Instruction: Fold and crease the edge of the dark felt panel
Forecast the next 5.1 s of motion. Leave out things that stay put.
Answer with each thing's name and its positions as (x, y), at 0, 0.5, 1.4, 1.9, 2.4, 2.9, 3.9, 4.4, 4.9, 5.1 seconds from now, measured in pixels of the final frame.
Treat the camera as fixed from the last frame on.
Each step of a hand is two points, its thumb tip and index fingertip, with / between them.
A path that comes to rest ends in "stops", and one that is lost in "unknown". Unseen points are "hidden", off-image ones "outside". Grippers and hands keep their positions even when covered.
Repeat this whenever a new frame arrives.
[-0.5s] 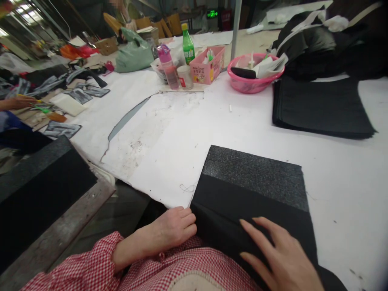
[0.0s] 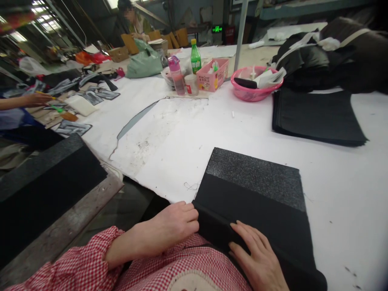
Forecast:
black fabric panel: (246, 238) (248, 212) (246, 208) (246, 208) (247, 208) (247, 209) (246, 208) (245, 211) (245, 206) (247, 204)
left hand: (197, 229)/(195, 229) (205, 236)/(226, 211) (225, 185)/(224, 183) (225, 186)/(224, 182) (225, 186)/(223, 181) (231, 187)/(232, 181) (238, 185)/(233, 184) (227, 183)/(221, 183) stops
right hand: (239, 249)/(231, 246) (259, 213)/(254, 209) (244, 189)/(244, 185) (244, 188)/(242, 183) (243, 187)/(243, 189) (246, 194)/(241, 189) (243, 190)/(242, 182) (261, 195)/(269, 198) (252, 187)/(253, 182) (228, 183)/(227, 181)

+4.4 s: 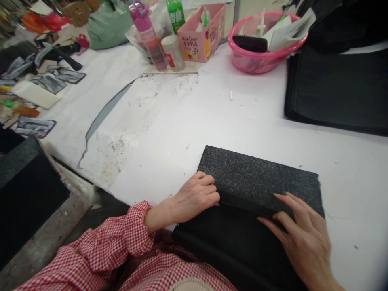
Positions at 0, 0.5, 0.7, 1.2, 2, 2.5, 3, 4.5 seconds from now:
black fabric panel: (244, 242) (244, 241) (245, 238) (244, 232) (236, 226) stops
left hand: (220, 201)/(212, 199) (221, 204)/(212, 199) (221, 200)/(211, 198) (201, 194)/(193, 186) (196, 189)/(201, 186) (194, 188)/(201, 185) (193, 189)/(200, 185) (194, 189)/(204, 185)
right hand: (266, 215)/(276, 220) (254, 214)/(255, 203) (221, 202)/(220, 198) (221, 202)/(218, 195) (231, 198)/(215, 188) (229, 198)/(214, 188) (229, 198)/(213, 189) (226, 198)/(213, 188)

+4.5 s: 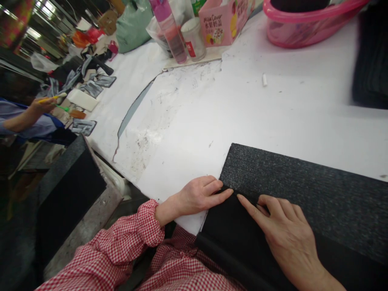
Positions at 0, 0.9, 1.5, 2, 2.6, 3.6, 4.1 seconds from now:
black fabric panel: (276, 252) (284, 261) (295, 269) (294, 268) (299, 274) (306, 279) (310, 282)
left hand: (219, 193)/(231, 191) (218, 200)/(228, 195) (226, 204)/(240, 198) (234, 209)/(249, 201) (245, 214)/(265, 208) (274, 227)/(294, 221) (290, 234)/(310, 229)
right hand: (260, 210)/(243, 196) (260, 210)/(242, 196) (277, 218)/(258, 203) (282, 221)/(263, 205) (309, 235)/(286, 216) (343, 253)/(318, 231) (370, 266)/(341, 243)

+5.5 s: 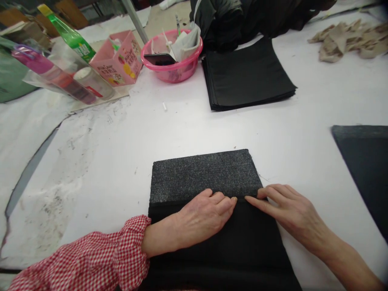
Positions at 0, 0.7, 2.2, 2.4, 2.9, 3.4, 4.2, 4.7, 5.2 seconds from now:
black fabric panel: (215, 241) (215, 241) (214, 242) (214, 243) (212, 246) (211, 249) (207, 265) outside (206, 277)
left hand: (227, 212)/(237, 200) (237, 212)/(243, 201) (249, 212)/(256, 201) (251, 212)/(258, 202) (251, 212)/(257, 203) (177, 216)/(189, 205) (189, 220)/(193, 207) outside outside
right hand: (266, 202)/(248, 198) (270, 205)/(253, 198) (275, 206)/(264, 199) (277, 209)/(263, 200) (287, 208)/(265, 198) (287, 211)/(267, 199) (254, 234)/(256, 224) unknown

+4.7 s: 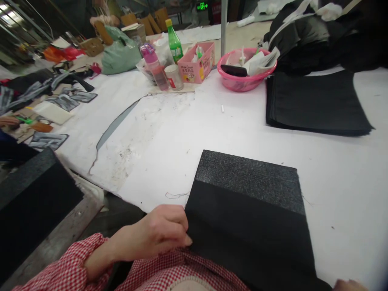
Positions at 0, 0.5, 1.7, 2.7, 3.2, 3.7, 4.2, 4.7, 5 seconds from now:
black fabric panel: (246, 259) (241, 252) (238, 225) (240, 220) (240, 222) (239, 219) (238, 215) (236, 212) (235, 210)
left hand: (187, 237)/(189, 244) (198, 249)/(194, 253) (189, 254)/(213, 225) (228, 196)/(227, 190) (217, 191)/(207, 185) (215, 191)/(207, 184) (206, 188)/(197, 182) (203, 182)/(205, 174) (204, 182)/(204, 178)

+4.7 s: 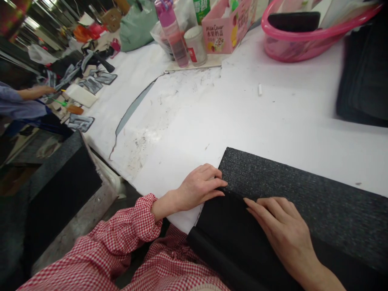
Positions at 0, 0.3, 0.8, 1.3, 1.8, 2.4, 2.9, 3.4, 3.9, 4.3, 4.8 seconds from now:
black fabric panel: (273, 254) (270, 249) (268, 249) (265, 244) (264, 244) (264, 246) (264, 246) (266, 250) (274, 257) (277, 260) (277, 262)
left hand: (225, 194)/(227, 183) (225, 194)/(226, 189) (221, 193)/(224, 192) (217, 192)/(222, 190) (217, 192)/(223, 190) (216, 193)/(224, 191) (216, 192)/(229, 192) (203, 189)/(210, 187) (222, 202)/(234, 196) (221, 202)/(237, 198) (230, 207)/(246, 200)
right hand: (255, 211)/(247, 200) (257, 212)/(246, 200) (258, 213)/(242, 197) (257, 209)/(240, 196) (256, 210)/(240, 196) (256, 209)/(239, 196) (256, 208)/(237, 194) (254, 210)/(238, 195) (258, 211)/(242, 197) (275, 221)/(257, 205) (277, 222)/(259, 206)

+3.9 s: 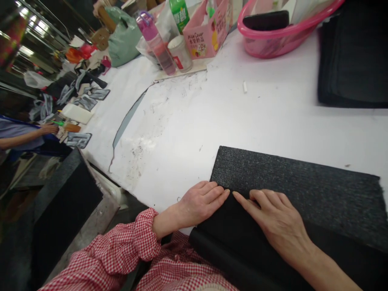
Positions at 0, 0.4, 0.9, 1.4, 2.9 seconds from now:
black fabric panel: (273, 247) (276, 250) (276, 252) (280, 257) (292, 264)
left hand: (219, 201)/(230, 193) (218, 200)/(233, 194) (228, 204)/(243, 195) (236, 207)/(253, 200) (271, 221)/(288, 215)
right hand: (254, 205)/(237, 192) (271, 212)/(253, 199) (273, 213)/(255, 200) (293, 220)/(271, 206) (329, 236)/(308, 219)

